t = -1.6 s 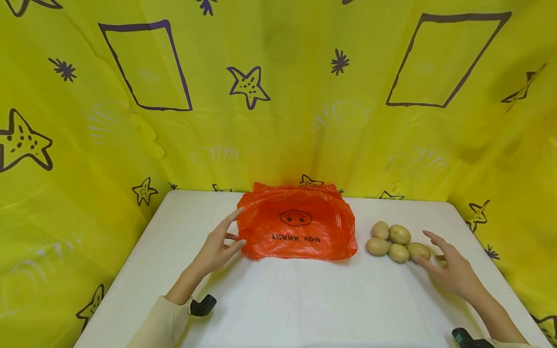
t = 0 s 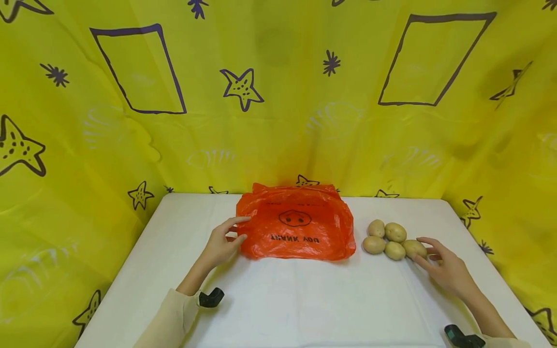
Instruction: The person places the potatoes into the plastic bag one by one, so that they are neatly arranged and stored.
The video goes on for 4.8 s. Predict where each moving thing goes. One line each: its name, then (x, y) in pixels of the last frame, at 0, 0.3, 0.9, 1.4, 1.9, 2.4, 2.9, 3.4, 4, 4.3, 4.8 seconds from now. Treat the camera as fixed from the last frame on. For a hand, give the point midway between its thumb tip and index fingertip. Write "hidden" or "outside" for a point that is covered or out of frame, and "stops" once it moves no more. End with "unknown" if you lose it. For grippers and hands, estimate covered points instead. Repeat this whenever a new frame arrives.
small yellow potato: (415, 249) (415, 249) (414, 250) (419, 245) (416, 239) (403, 237) (391, 236) (377, 235) (362, 233) (352, 233) (334, 233)
right hand: (420, 249) (420, 248) (419, 249) (425, 244) (422, 238) (410, 236) (396, 235) (383, 235) (367, 235) (358, 234) (339, 235)

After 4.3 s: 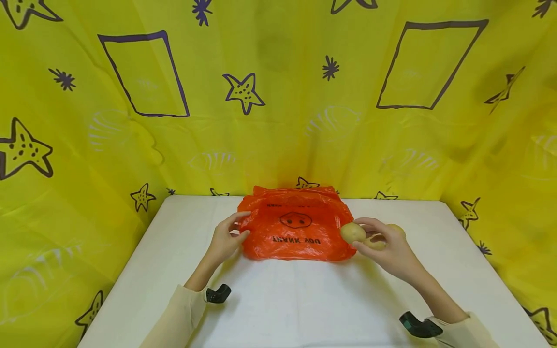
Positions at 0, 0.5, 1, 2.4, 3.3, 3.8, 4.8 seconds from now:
small yellow potato: (352, 233) (335, 233) (311, 231) (280, 228) (275, 224) stops
right hand: (358, 235) (339, 236) (316, 233) (283, 229) (279, 224) stops

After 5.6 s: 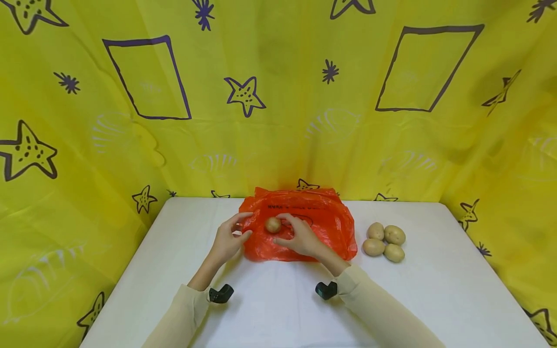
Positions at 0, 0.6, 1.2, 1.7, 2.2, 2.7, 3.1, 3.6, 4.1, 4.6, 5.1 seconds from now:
right hand: (279, 230) (280, 233) (284, 234) (292, 229) (316, 216) (348, 212) (368, 214) (389, 218) (396, 226) (398, 229) (399, 230)

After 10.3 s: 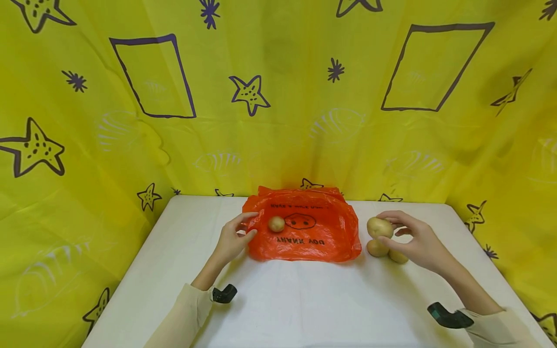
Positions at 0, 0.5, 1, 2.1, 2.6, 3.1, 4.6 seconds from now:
small yellow potato: (380, 229) (363, 230) (344, 230) (313, 228) (304, 226) (299, 227) (294, 223)
right hand: (383, 230) (365, 232) (347, 232) (314, 231) (305, 228) (299, 227) (295, 221)

